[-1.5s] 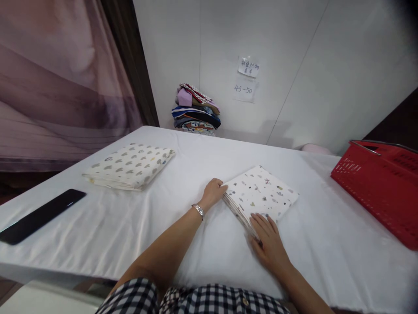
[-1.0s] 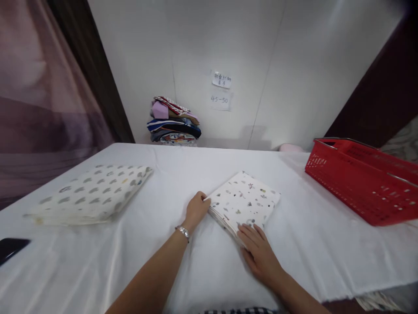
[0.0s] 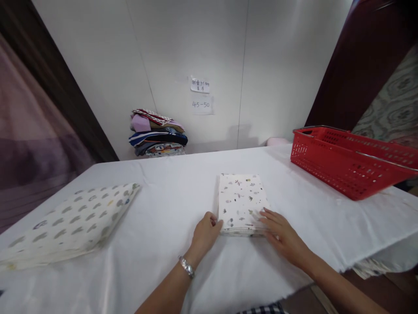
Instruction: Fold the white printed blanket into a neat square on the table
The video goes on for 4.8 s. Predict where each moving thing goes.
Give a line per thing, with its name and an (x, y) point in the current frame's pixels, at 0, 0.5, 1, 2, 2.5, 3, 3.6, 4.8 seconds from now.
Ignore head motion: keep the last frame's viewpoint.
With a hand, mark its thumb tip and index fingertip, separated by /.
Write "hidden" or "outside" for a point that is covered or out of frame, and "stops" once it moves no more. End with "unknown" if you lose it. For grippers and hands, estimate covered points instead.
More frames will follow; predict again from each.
white folded blanket with small prints: (243, 201) (243, 202) (241, 206) (233, 200) (228, 200) (229, 193) (231, 193) (233, 194)
left hand: (220, 221)/(217, 224) (219, 224)/(217, 228) (220, 227)/(218, 229) (216, 224)/(214, 226) (213, 221)/(212, 218) (215, 217)/(219, 215) (222, 221)/(220, 214) (221, 220)/(224, 216)
right hand: (266, 231)/(258, 219) (219, 192)/(221, 181) (224, 175)/(222, 174) (212, 167)/(217, 172) (207, 172)/(210, 174) (257, 187)/(256, 186) (265, 215)/(262, 204) (268, 212)/(262, 206)

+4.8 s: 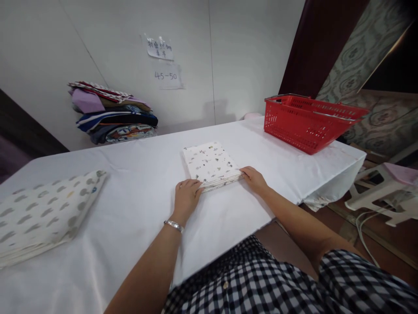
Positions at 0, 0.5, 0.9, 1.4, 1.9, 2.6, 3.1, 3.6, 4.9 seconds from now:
white folded blanket with small prints: (211, 164) (209, 164) (208, 165) (209, 165) (208, 164) (211, 165) (220, 172) stops
left hand: (202, 188)/(204, 185) (201, 189)/(204, 186) (200, 189)/(204, 187) (199, 192)/(202, 189) (195, 187)/(198, 195) (196, 188)/(192, 182) (214, 203)/(216, 201) (180, 178)/(180, 173) (178, 170)/(183, 169)
right hand: (244, 174)/(238, 171) (236, 178)/(230, 175) (236, 179)/(229, 173) (231, 185)/(220, 181) (213, 191)/(204, 184) (217, 189)/(205, 187) (244, 186)/(237, 186) (230, 203)/(221, 195) (231, 203)/(221, 196)

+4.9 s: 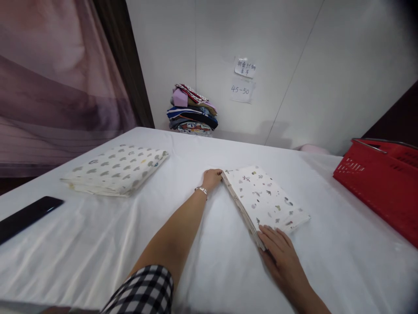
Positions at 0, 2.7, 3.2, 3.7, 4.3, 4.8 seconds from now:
white folded blanket with small prints: (263, 200) (262, 198) (262, 199) (261, 194) (247, 182) (245, 187)
left hand: (220, 177)/(224, 177) (224, 168)/(224, 173) (225, 174)/(223, 172) (225, 173)/(223, 172) (215, 182)/(212, 180) (213, 192)/(206, 186)
right hand: (264, 249)/(256, 233) (267, 249)/(257, 234) (267, 248)/(257, 233) (249, 230)/(247, 206) (275, 213)/(264, 203) (272, 215)/(267, 205)

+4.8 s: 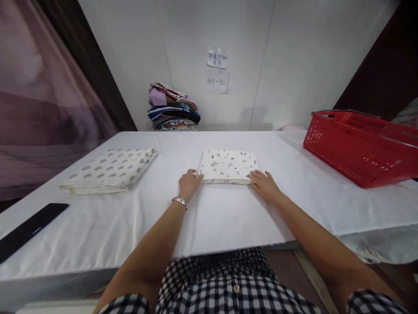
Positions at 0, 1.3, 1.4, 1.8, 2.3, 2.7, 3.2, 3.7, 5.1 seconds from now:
left hand: (202, 175)/(196, 172) (220, 179)/(219, 173) (221, 184)/(219, 173) (220, 185)/(219, 172) (218, 183)/(218, 172) (244, 176)/(244, 175) (260, 179)/(257, 178) (258, 177)/(254, 183) (256, 176)/(254, 178)
right hand: (252, 183)/(248, 177) (243, 186)/(234, 180) (243, 186)/(234, 181) (244, 181)/(240, 175) (261, 170)/(257, 169) (260, 174)/(262, 177) (260, 176)/(263, 178) (259, 176)/(261, 177) (260, 176)/(261, 171)

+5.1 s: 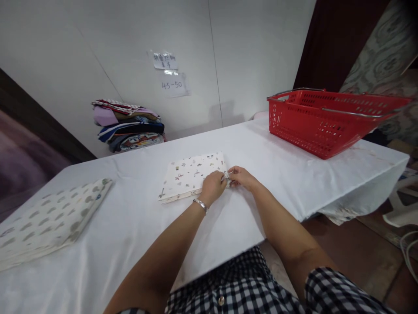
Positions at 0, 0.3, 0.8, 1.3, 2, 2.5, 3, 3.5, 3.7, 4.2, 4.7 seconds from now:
left hand: (225, 180)/(223, 182) (225, 182)/(225, 183) (221, 178)/(220, 179) (224, 184)/(227, 182) (214, 188)/(216, 187) (186, 186)/(184, 181) (186, 186)/(184, 181) (185, 186)/(184, 182) (180, 181)/(179, 179) (176, 184)/(173, 179) (176, 184)/(173, 180)
right hand: (228, 178)/(229, 172) (229, 178)/(229, 172) (231, 176)/(232, 174) (228, 172)/(229, 173) (227, 177)/(227, 170) (226, 162)/(225, 164) (220, 160)/(223, 162) (224, 159)/(226, 161) (221, 158)/(224, 160) (222, 154)/(224, 158) (222, 153)/(225, 158)

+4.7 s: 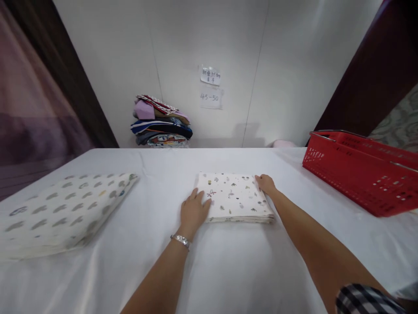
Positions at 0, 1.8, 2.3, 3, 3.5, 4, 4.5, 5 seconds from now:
white folded blanket with small prints: (232, 196) (213, 205) (218, 210) (213, 193) (216, 196) stops
left hand: (208, 200)/(203, 193) (188, 174)/(182, 173) (195, 196)/(183, 191) (195, 190)/(184, 181) (195, 212)/(190, 201) (196, 223)/(200, 216) (191, 222)/(196, 218) (196, 224)/(198, 218)
right hand: (256, 176)/(258, 182) (244, 212)/(244, 199) (247, 225)/(247, 206) (233, 194)/(238, 182) (249, 208)/(246, 202) (251, 220)/(246, 212) stops

